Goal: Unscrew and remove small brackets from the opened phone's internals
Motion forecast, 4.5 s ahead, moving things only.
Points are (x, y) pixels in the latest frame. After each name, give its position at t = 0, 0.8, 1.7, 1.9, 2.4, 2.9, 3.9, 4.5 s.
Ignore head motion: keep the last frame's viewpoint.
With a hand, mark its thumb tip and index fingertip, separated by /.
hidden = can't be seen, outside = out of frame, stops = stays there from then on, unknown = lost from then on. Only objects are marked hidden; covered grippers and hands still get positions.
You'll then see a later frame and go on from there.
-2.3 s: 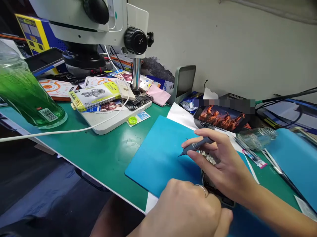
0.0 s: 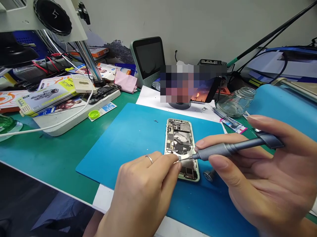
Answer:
silver-gray screwdriver with knurled grip: (234, 147) (231, 149) (229, 150) (229, 150) (229, 149) (227, 149) stops
left hand: (171, 162)/(179, 162) (172, 162)/(179, 165) (171, 163)/(177, 169) (170, 162)/(175, 169) (170, 162)/(176, 168) (169, 162)/(173, 174) (170, 163)/(175, 171) (169, 164)/(176, 165)
right hand: (208, 154)/(256, 114) (205, 155)/(244, 115) (204, 154)/(249, 114) (206, 154)/(254, 113) (203, 155)/(246, 115) (203, 155)/(242, 115) (202, 156)/(239, 113) (202, 155)/(239, 112)

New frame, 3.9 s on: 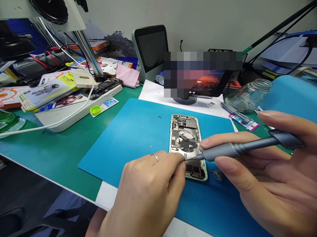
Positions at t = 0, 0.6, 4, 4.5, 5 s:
silver-gray screwdriver with knurled grip: (244, 148) (243, 148) (204, 125) (216, 138) (216, 137)
left hand: (176, 161)/(182, 170) (175, 162)/(183, 163) unknown
right hand: (212, 154)/(267, 106) (212, 154)/(266, 104) (194, 134)/(208, 95) (201, 155)/(221, 103) unknown

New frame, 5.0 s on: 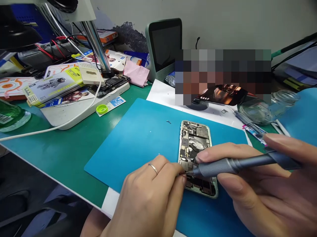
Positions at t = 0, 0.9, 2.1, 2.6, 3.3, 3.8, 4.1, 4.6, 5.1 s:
dark screwdriver with white stripes: hidden hidden hidden hidden (217, 149) (212, 149) (211, 152) (205, 151) (203, 150)
silver-gray screwdriver with knurled grip: (243, 166) (238, 160) (237, 157) (237, 154) hidden hidden hidden hidden hidden
left hand: (174, 174)/(185, 173) (174, 174)/(184, 174) (173, 173)/(184, 173) (174, 174)/(183, 163) (181, 180)/(187, 164) stops

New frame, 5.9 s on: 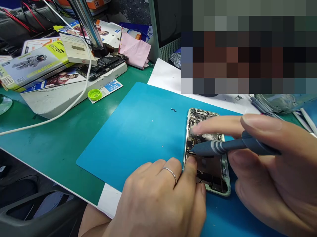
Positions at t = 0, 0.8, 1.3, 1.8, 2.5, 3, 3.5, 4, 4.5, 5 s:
dark screwdriver with white stripes: (232, 146) (231, 145) (231, 142) (243, 145) (260, 152) (252, 158) (220, 158) (219, 153) (243, 169) (283, 196)
left hand: (190, 173)/(197, 159) (187, 172)/(196, 162) (191, 174)/(198, 161) (191, 175)/(197, 159) (194, 181)/(205, 161) (204, 184)/(202, 166) (200, 180)/(193, 188) (200, 181)/(195, 188) (188, 174)/(192, 176) (188, 166)/(189, 159)

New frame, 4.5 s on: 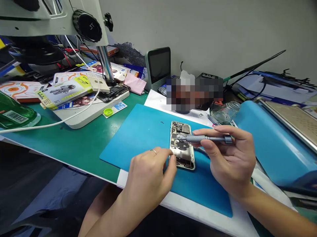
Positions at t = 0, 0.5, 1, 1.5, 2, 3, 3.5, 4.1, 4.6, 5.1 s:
dark screwdriver with white stripes: (191, 147) (200, 152) hidden hidden hidden hidden hidden hidden hidden hidden
left hand: (171, 156)/(173, 159) (171, 155)/(172, 151) (173, 156)/(176, 152) (172, 157)/(177, 154) (171, 156)/(177, 155) (171, 157)/(175, 158) (171, 157)/(173, 164) (171, 157)/(175, 159) stops
right hand: (201, 141)/(216, 131) (205, 141)/(219, 127) (202, 143)/(214, 128) (203, 141)/(212, 128) (203, 142)/(212, 127) (205, 141)/(213, 128) (203, 141)/(211, 129) stops

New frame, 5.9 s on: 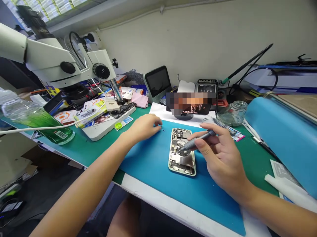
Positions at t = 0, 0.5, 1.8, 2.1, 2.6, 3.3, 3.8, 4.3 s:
small black bracket: (162, 128) hidden (159, 153) (163, 155) hidden hidden hidden hidden
left hand: (161, 127)/(159, 126) (167, 133)/(165, 128) (156, 149)/(156, 155) (161, 151)/(160, 157) (172, 157)/(168, 160) (170, 155)/(169, 156) (170, 161)/(171, 162) (168, 164)/(171, 163)

